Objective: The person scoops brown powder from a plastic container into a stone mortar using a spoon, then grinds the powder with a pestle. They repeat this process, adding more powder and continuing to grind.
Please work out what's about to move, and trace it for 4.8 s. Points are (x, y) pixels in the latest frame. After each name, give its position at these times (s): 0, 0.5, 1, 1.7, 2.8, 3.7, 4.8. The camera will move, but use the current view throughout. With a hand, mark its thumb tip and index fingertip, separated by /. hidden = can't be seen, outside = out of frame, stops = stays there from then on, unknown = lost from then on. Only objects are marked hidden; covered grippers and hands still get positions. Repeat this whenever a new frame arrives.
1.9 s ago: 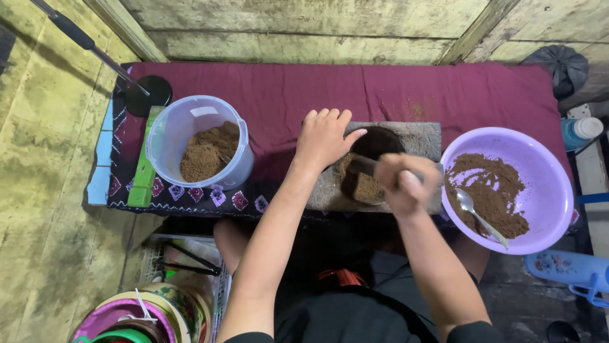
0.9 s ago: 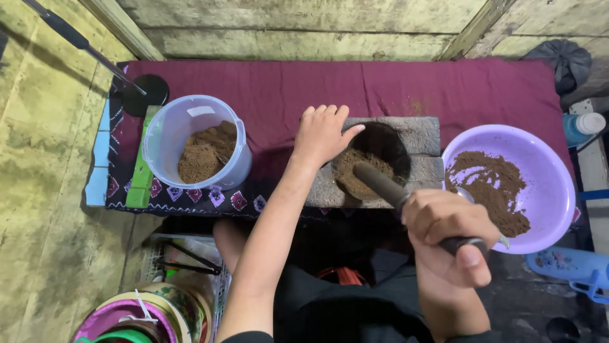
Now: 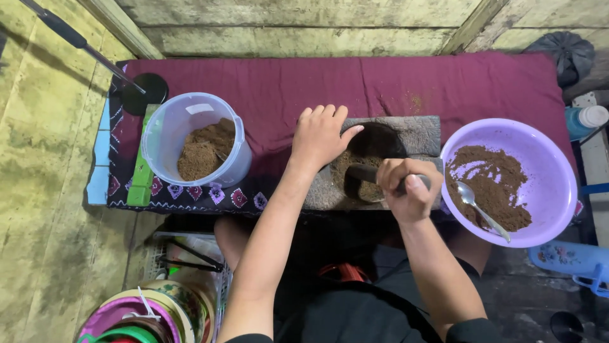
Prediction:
dark cylindrical pestle: (383, 177) (388, 179) (397, 174) (391, 168) (387, 160) (392, 167) (379, 194)
right hand: (409, 181)/(393, 192) (419, 186)/(401, 193) (429, 179)/(410, 185) (416, 164)/(399, 174) (410, 154)/(393, 167) (429, 177)/(410, 183) (388, 207)/(396, 225)

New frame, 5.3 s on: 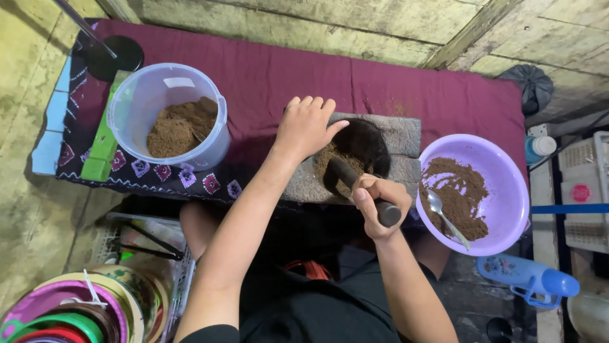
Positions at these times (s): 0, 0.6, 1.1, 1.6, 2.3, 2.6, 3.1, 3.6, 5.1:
dark cylindrical pestle: (358, 186) (380, 192) (373, 182) (379, 177) (397, 176) (382, 177) (372, 173) (369, 176) (364, 168)
right hand: (358, 186)/(366, 212) (385, 203)/(396, 232) (391, 186)/(391, 214) (397, 177)/(395, 202) (416, 177)/(413, 204) (396, 169)/(396, 196) (388, 164)/(388, 192) (373, 161)/(376, 191) (371, 156)/(369, 185)

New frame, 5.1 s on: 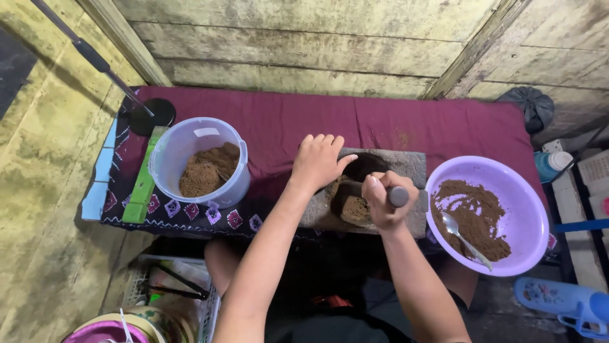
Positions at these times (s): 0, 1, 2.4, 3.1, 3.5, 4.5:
dark cylindrical pestle: (373, 191) (378, 203) (395, 208) (405, 217) (397, 226) (382, 203)
right hand: (378, 180)/(380, 207) (386, 189)/(390, 218) (412, 195)/(411, 219) (422, 205)/(418, 229) (409, 222)/(409, 246) (389, 193)/(389, 219)

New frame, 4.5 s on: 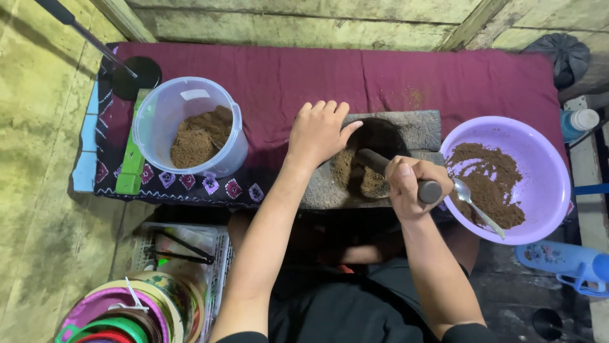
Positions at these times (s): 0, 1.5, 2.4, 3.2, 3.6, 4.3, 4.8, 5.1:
dark cylindrical pestle: (393, 171) (388, 171) (415, 186) (400, 173) (396, 173) (378, 177) (374, 189) (416, 215)
right hand: (402, 161)/(401, 189) (395, 158)/(401, 187) (441, 194)/(443, 211) (411, 168)/(414, 194) (405, 164)/(411, 192) (391, 171)/(397, 196) (378, 182)/(388, 209) (443, 224)/(446, 246)

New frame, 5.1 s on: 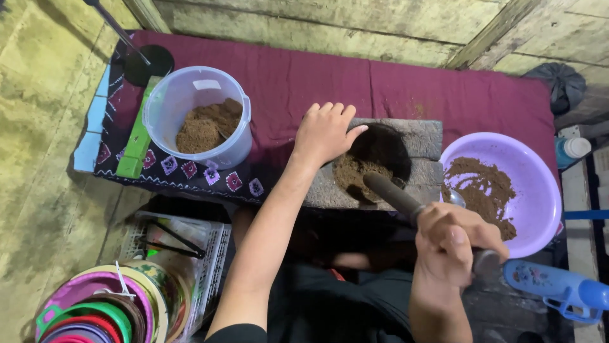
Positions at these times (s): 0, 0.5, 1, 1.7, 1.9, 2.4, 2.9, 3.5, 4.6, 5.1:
dark cylindrical pestle: (419, 214) (411, 208) (401, 198) (406, 205) (376, 186) (396, 183) (405, 187) (403, 192) stops
purple plastic bowl: (501, 193) (501, 193) (501, 193) (501, 193) (501, 193) (501, 193) (501, 193) (501, 193) (489, 192) (477, 156)
right hand: (444, 223)/(446, 247) (432, 212)/(431, 237) (415, 193)/(418, 217) (421, 204)/(425, 227) (378, 179)/(391, 208) (410, 177)/(414, 201) (429, 189)/(427, 215) (420, 193)/(413, 194) (505, 238)/(517, 236) (491, 196)/(502, 195)

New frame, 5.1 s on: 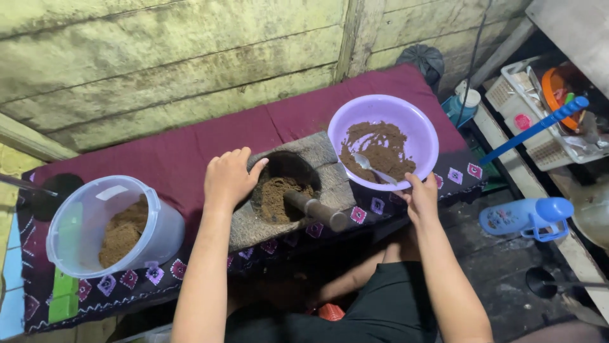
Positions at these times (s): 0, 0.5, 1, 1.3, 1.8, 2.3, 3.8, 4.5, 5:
dark cylindrical pestle: (314, 209) (314, 209) (312, 212) (302, 197) (297, 199) (314, 206) (299, 206) stops
right hand: (408, 171)/(418, 165) (337, 254)/(361, 196) (306, 227)/(319, 244) (292, 187)/(303, 202) (291, 202)/(297, 214) (319, 204)/(328, 219) (283, 195)/(303, 217) (289, 199)/(303, 209) (291, 200)/(308, 210)

